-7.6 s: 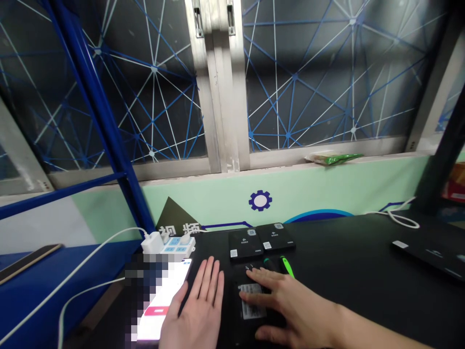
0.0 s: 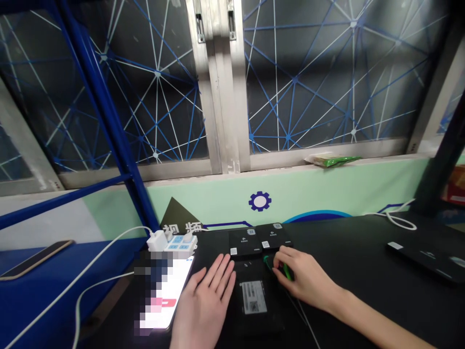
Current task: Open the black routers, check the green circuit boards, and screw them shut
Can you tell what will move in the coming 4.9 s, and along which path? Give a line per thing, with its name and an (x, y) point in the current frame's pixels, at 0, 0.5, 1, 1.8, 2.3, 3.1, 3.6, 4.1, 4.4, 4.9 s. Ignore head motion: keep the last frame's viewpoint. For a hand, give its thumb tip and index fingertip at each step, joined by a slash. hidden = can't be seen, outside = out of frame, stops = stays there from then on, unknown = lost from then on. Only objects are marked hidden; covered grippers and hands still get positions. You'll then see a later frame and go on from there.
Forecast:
bright green and black screwdriver: (288, 275) (294, 288) (294, 287) (293, 256) (284, 246) (275, 254) (280, 247) (278, 257) stops
black router with large white label: (254, 302) (254, 302) (254, 302) (254, 302) (254, 302) (255, 300) (253, 293) stops
left hand: (207, 270)/(222, 257) (225, 252)/(236, 255) (236, 265)/(237, 273) (247, 288)/(239, 280) (247, 287)/(239, 277) (248, 297)/(240, 278) (245, 290)/(238, 269) (238, 276)/(240, 265) (240, 279)/(243, 270) (243, 287)/(249, 277)
right hand: (279, 267)/(278, 271) (285, 268)/(288, 264) (286, 269)/(280, 257) (292, 234)/(291, 237) (295, 234)/(298, 232) (284, 242)/(287, 238) (290, 234)/(293, 232) (285, 237)/(287, 237) stops

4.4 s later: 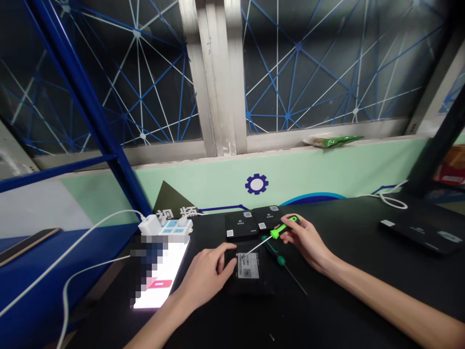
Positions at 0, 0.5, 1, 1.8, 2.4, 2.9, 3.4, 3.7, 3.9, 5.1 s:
bright green and black screwdriver: (274, 235) (273, 235) (273, 234) (281, 232) (280, 258) (275, 231) (271, 234) (275, 230) (271, 234) (267, 234)
left hand: (235, 259)/(238, 251) (238, 266)/(244, 257) (238, 266)/(243, 253) (238, 263)/(245, 258) (238, 263)/(244, 259) (240, 266)/(246, 263) (237, 262)/(242, 255) (237, 258)/(240, 251) (237, 257)/(240, 252) (231, 255)/(230, 249)
right hand: (281, 218)/(283, 219) (280, 219)/(282, 219) (280, 219)/(283, 220) (287, 215)/(290, 218) (276, 231)/(278, 232) (283, 216)/(285, 218) (279, 218)/(282, 220) (284, 215)/(286, 216) (280, 218)/(281, 220) (277, 220)/(279, 221)

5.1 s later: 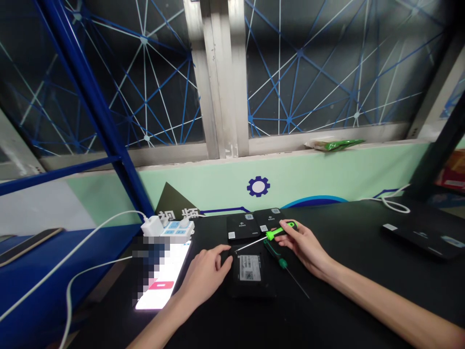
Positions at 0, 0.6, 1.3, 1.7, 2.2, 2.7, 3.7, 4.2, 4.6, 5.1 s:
bright green and black screwdriver: (270, 236) (281, 234) (287, 227) (293, 225) (289, 228) (289, 226) (289, 226) (276, 242) (277, 236) (286, 231)
left hand: (233, 256)/(232, 250) (239, 263)/(239, 252) (240, 265)/(236, 247) (240, 265)/(234, 249) (240, 265)/(234, 250) (240, 265)/(235, 250) (239, 266)/(235, 250) (235, 259)/(234, 250) (236, 262)/(234, 249) (232, 257)/(229, 248)
right hand: (280, 222)/(281, 223) (288, 217)/(291, 220) (295, 210)/(298, 208) (300, 206)/(303, 204) (295, 211)/(300, 208) (300, 211)/(303, 208) (298, 209)/(303, 208) (284, 223)/(285, 223) (285, 219)/(287, 220) (292, 212)/(293, 217)

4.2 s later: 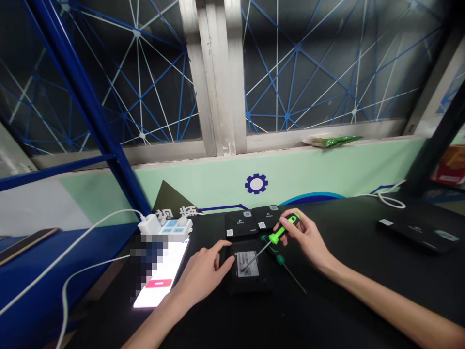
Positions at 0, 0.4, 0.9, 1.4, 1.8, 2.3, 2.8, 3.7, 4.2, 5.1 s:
bright green and black screwdriver: (273, 238) (274, 233) (283, 228) (280, 235) (284, 232) (279, 229) (270, 230) (258, 221) (254, 219) (250, 220)
black router with large white label: (247, 268) (247, 267) (243, 262) (243, 261) (243, 261) (241, 260) (239, 272) (242, 266) stops
left hand: (233, 256)/(232, 247) (234, 259)/(232, 247) (230, 255)/(227, 245) (231, 255)/(227, 244) (233, 256)/(227, 244) (234, 256)/(228, 242) (227, 256)/(232, 250) (233, 253)/(240, 245) (238, 249)/(245, 242) (240, 264)/(244, 244)
right hand: (281, 219)/(283, 219) (282, 216)/(285, 217) (289, 209)/(290, 214) (283, 214)/(286, 218) (287, 213)/(290, 215) (288, 213)/(291, 213) (283, 220)/(286, 215) (256, 205)/(260, 202) (247, 209)/(243, 198) (251, 224)/(241, 219)

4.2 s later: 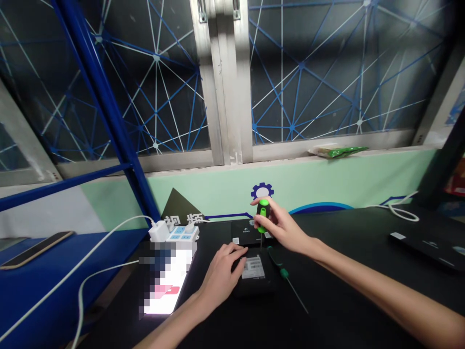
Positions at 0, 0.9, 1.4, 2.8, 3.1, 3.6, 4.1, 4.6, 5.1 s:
left hand: (245, 258)/(252, 251) (248, 274)/(251, 253) stops
right hand: (255, 218)/(251, 208) (259, 234)/(249, 228) (258, 238)/(255, 240) (259, 240)/(252, 240) (257, 240)/(254, 241) (261, 237)/(255, 238) (261, 236)/(254, 240) (257, 238)/(258, 242) (256, 238)/(257, 243)

